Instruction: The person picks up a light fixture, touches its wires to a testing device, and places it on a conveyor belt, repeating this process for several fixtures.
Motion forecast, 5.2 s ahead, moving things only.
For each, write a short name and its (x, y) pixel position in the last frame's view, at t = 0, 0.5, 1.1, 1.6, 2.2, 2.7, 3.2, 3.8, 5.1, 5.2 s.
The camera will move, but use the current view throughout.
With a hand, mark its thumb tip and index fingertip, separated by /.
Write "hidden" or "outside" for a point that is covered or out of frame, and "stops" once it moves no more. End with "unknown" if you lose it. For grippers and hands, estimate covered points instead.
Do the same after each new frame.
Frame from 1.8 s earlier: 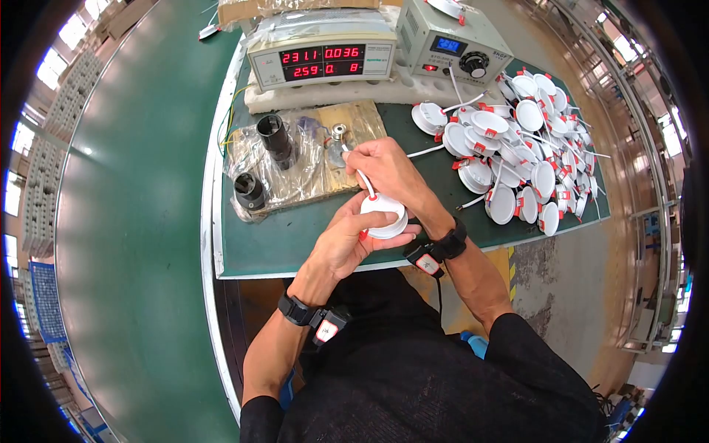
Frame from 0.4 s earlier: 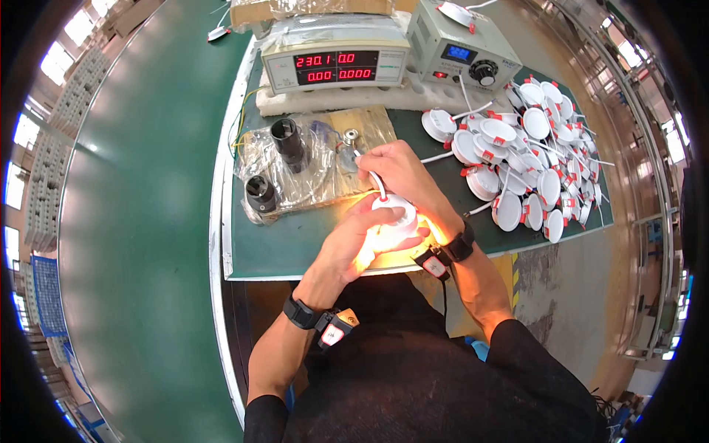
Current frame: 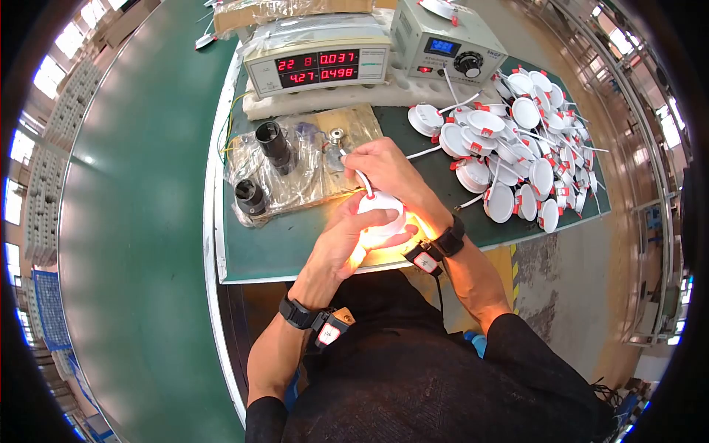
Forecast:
white round downlight with red clips: (381, 216) (381, 216) (289, 278) outside stops
white round downlight with red clips: (454, 140) (454, 140) (454, 140) (454, 140) (454, 140) (454, 140) (449, 131) (386, 276) (376, 238) (371, 238)
left hand: (391, 213)/(394, 192) (389, 205)/(396, 192) (271, 264)/(277, 261) outside (360, 324)/(354, 289) (394, 296)/(393, 255) (331, 293)/(325, 257) (294, 210)/(319, 214) (339, 217)/(375, 207) (339, 216)/(376, 210)
right hand: (349, 163)/(353, 178) (348, 163)/(352, 177) (364, 159)/(367, 177) (530, 172)/(520, 174) (669, 200)/(660, 197) (447, 160)/(444, 150) (458, 102)/(455, 101) (347, 246)/(344, 246) (352, 166)/(350, 187) (352, 164)/(349, 185)

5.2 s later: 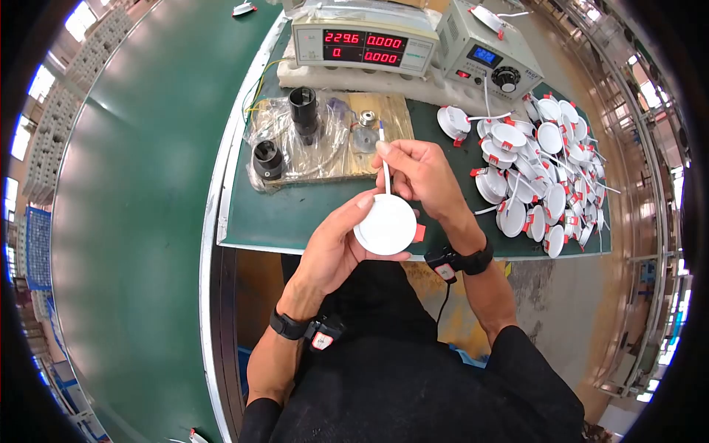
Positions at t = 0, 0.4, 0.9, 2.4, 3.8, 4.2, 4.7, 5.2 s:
white round downlight with red clips: (385, 225) (388, 221) (414, 261) (398, 221) (397, 207) stops
left hand: (363, 193)/(398, 196) (361, 196)/(376, 182) (336, 159)/(343, 153) (409, 223)/(408, 199) (414, 207)/(413, 190) stops
right hand: (384, 145)/(376, 166) (390, 148)/(380, 164) (382, 207)/(385, 217) (382, 145)/(377, 162) stops

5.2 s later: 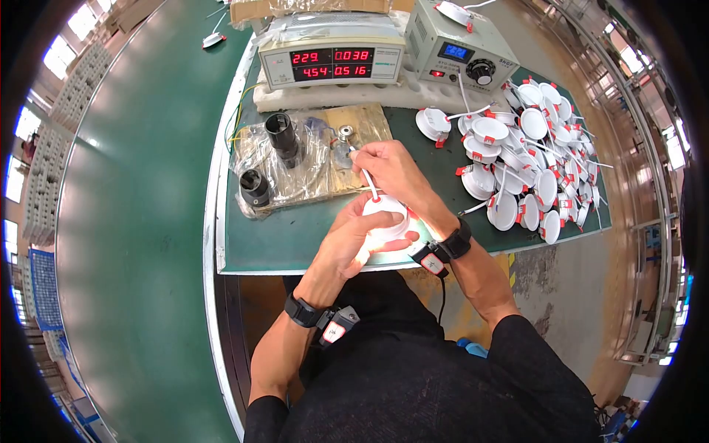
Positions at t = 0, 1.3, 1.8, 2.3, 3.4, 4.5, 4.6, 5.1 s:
white round downlight with red clips: (384, 219) (386, 218) (387, 219) (387, 219) (212, 435) hidden hidden hidden
white round downlight with red clips: (433, 123) (433, 123) (433, 123) (433, 123) (433, 123) (419, 159) (421, 172) (405, 262)
left hand: (397, 215)/(399, 199) (379, 192)/(401, 199) (401, 214)/(401, 199) (399, 216)/(402, 200) (204, 429)/(202, 428) (372, 246)/(361, 218) (373, 236)/(352, 201) (412, 269)/(405, 221)
right hand: (357, 156)/(361, 176) (354, 154)/(360, 176) (356, 155)/(361, 175) (360, 156)/(364, 175) (425, 153)/(421, 162) (428, 139)/(433, 132) (428, 151)/(426, 140) (407, 186)/(385, 167)

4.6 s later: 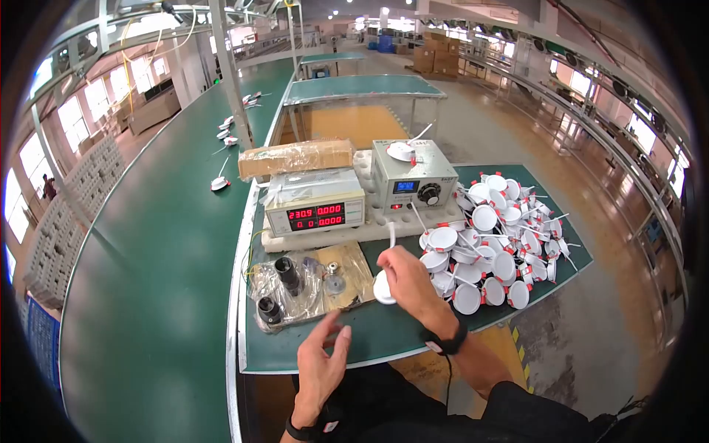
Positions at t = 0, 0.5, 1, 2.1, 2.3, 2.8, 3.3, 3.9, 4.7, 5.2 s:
white round downlight with red clips: (387, 287) (378, 346) (375, 351) (368, 329) (367, 326) stops
left hand: (353, 333)/(338, 312) (381, 349)/(376, 321) (323, 296)/(337, 306) (370, 327)/(373, 312) (370, 323)/(373, 310) (367, 316)/(370, 305) (368, 313)/(372, 302) (371, 315)/(372, 303) stops
right hand: (387, 271)/(384, 264) (366, 297)/(353, 288) (348, 315)/(345, 329) (338, 284)/(348, 300) stops

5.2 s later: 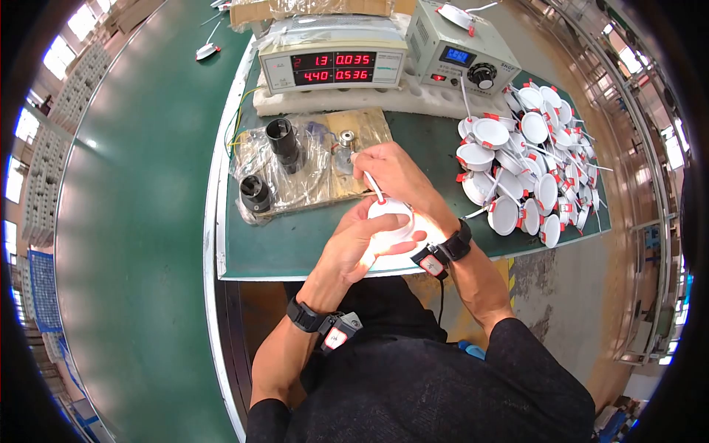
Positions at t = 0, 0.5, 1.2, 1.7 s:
left hand: (404, 218)/(403, 199) (400, 218)/(402, 198) (402, 216)/(403, 199) (381, 196)/(404, 202)

